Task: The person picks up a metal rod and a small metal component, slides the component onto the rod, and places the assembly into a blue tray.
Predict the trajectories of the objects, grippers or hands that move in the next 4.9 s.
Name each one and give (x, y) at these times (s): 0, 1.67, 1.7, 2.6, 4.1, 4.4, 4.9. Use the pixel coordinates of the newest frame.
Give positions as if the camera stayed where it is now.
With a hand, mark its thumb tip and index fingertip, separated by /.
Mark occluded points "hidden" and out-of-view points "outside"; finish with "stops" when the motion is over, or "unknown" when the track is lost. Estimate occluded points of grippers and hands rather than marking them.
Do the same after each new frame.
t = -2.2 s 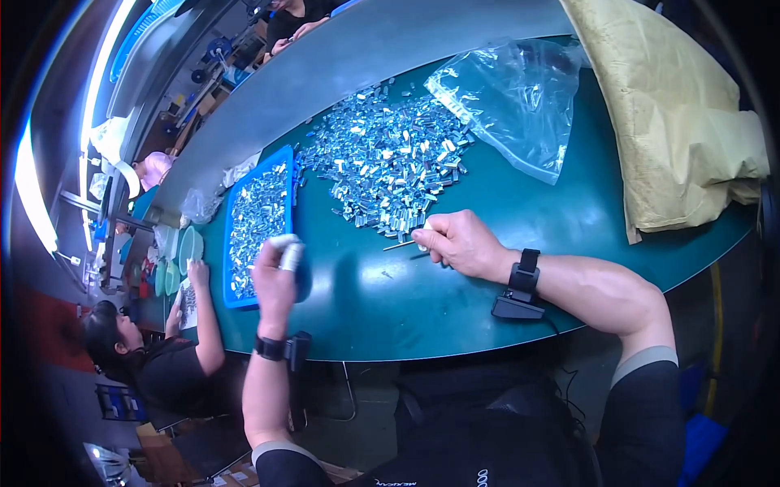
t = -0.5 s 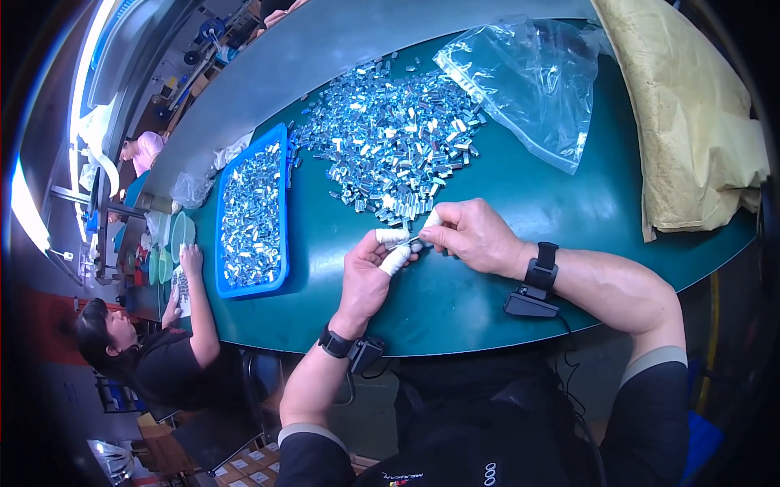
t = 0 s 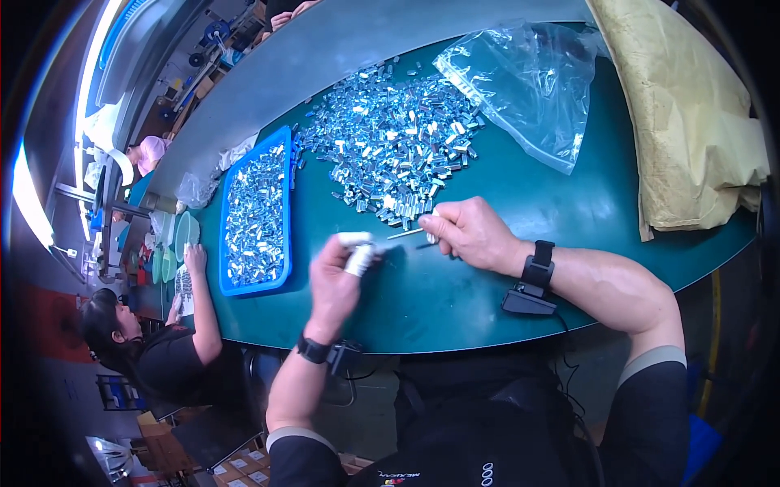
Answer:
left hand: (362, 248)/(364, 237) (388, 249)/(382, 240) (389, 250)/(382, 239) (399, 252)/(397, 240) (389, 254)/(389, 243) (289, 237)/(284, 225) (362, 223)/(359, 212)

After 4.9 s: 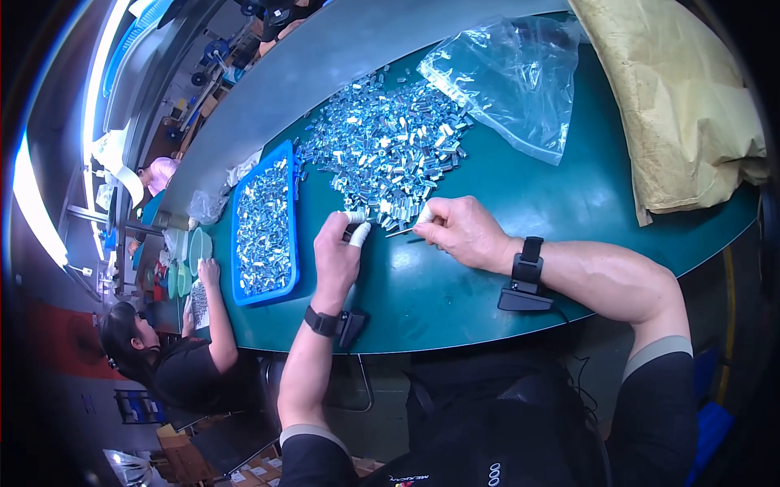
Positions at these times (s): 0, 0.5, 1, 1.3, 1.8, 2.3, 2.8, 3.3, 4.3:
small metal sleeve: (367, 219) (383, 238) (392, 240) (405, 245) (400, 249) hidden hidden hidden hidden
left hand: (363, 228)/(359, 218) (381, 244)/(379, 232) (390, 247)/(390, 235) (400, 250)/(400, 237) (392, 255)/(392, 243) (326, 239)/(323, 219) (368, 246)/(370, 228) (398, 255)/(392, 244) (397, 263)/(392, 246)
right hand: (415, 229)/(430, 232) (419, 222)/(429, 230) (418, 230)/(433, 240) (417, 237)/(435, 246) (413, 233)/(436, 250) (414, 221)/(433, 243) (412, 224)/(433, 244) (411, 235)/(432, 247) (414, 240)/(428, 243)

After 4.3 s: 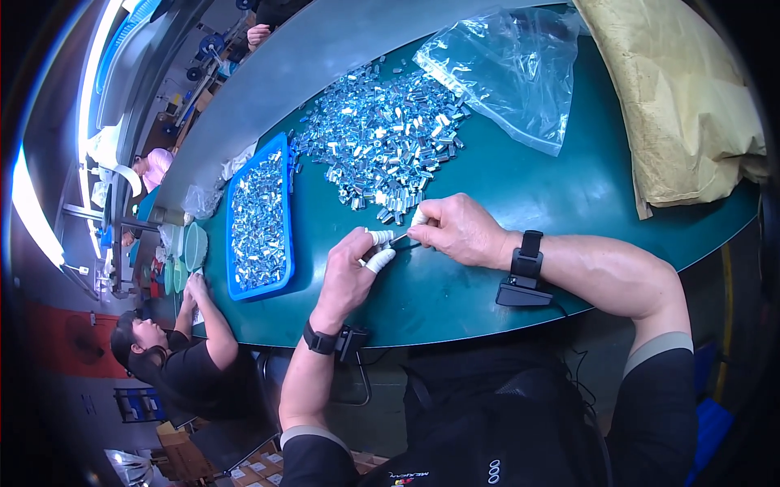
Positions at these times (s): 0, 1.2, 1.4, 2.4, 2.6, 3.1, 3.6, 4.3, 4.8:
small metal sleeve: hidden hidden hidden (382, 238) (388, 239) (396, 238) (397, 241) stops
left hand: (394, 256)/(389, 239) (276, 248)/(270, 238) (331, 226)/(324, 211) (379, 246)/(375, 238) (386, 246)/(382, 239) (393, 245)/(390, 237) (407, 252)/(402, 244) (399, 251)/(394, 242) (391, 252)/(386, 244)

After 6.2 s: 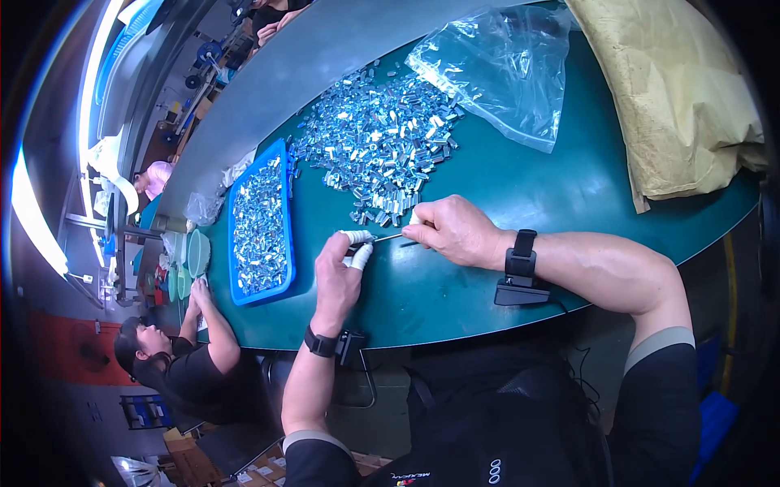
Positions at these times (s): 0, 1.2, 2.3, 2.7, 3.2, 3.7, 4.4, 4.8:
small metal sleeve: (372, 240) (391, 245) (366, 250) hidden hidden hidden hidden hidden
left hand: (368, 246)/(365, 235) (387, 252)/(384, 242) (355, 252)/(348, 244) (330, 238)/(322, 218) (354, 245)/(350, 230) (389, 254)/(386, 242) (374, 254)/(370, 243) (294, 235)/(287, 225)

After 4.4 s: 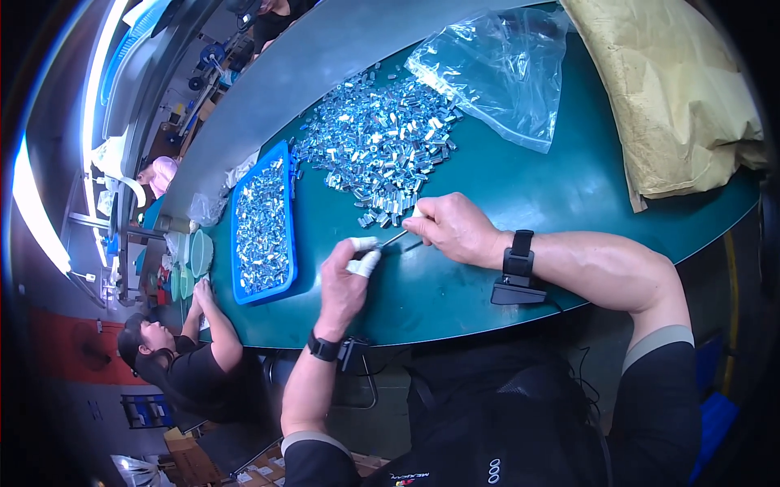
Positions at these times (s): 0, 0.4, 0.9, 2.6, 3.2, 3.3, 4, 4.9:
small metal sleeve: hidden hidden (360, 230) hidden (394, 248) (393, 248) hidden hidden
left hand: (372, 255)/(368, 244) (294, 236)/(287, 227) (359, 238)/(354, 227) (394, 256)/(390, 244) (391, 257)/(387, 246) (389, 256)/(386, 246) (362, 237)/(363, 215) (375, 245)/(371, 236)
right hand: (404, 226)/(424, 234) (404, 228)/(423, 234) (403, 228)/(422, 233) (398, 236)/(424, 245) (399, 234)/(424, 250) (399, 232)/(423, 248) (399, 218)/(420, 240) (406, 226)/(425, 234)

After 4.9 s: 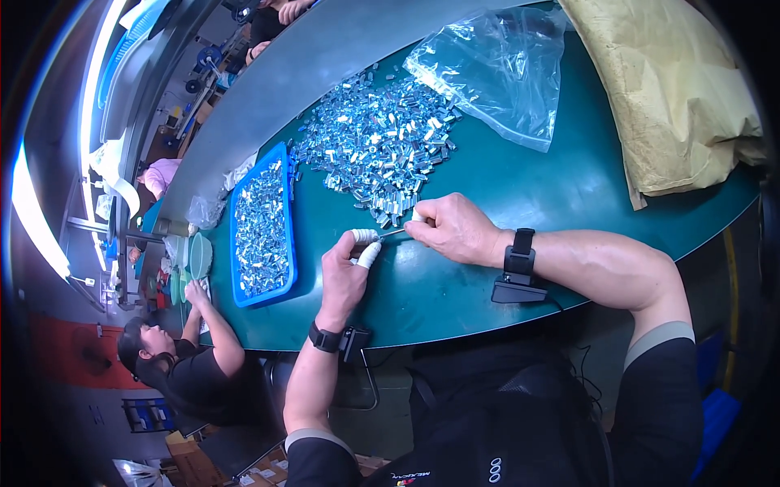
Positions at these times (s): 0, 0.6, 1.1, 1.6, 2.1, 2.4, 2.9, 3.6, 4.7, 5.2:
small metal sleeve: (379, 237) (399, 240) (376, 246) hidden hidden hidden hidden hidden hidden hidden
small metal sleeve: hidden hidden hidden hidden (378, 232) (388, 236) (398, 238) (381, 243) hidden hidden
left hand: (378, 245)/(374, 236) (400, 248)/(397, 237) (372, 253)/(370, 243) (338, 228)/(332, 209) (374, 241)/(370, 231) (385, 245)/(380, 234) (394, 247)/(392, 235) (376, 253)/(374, 241) (366, 233)/(365, 223) (382, 241)/(381, 230)

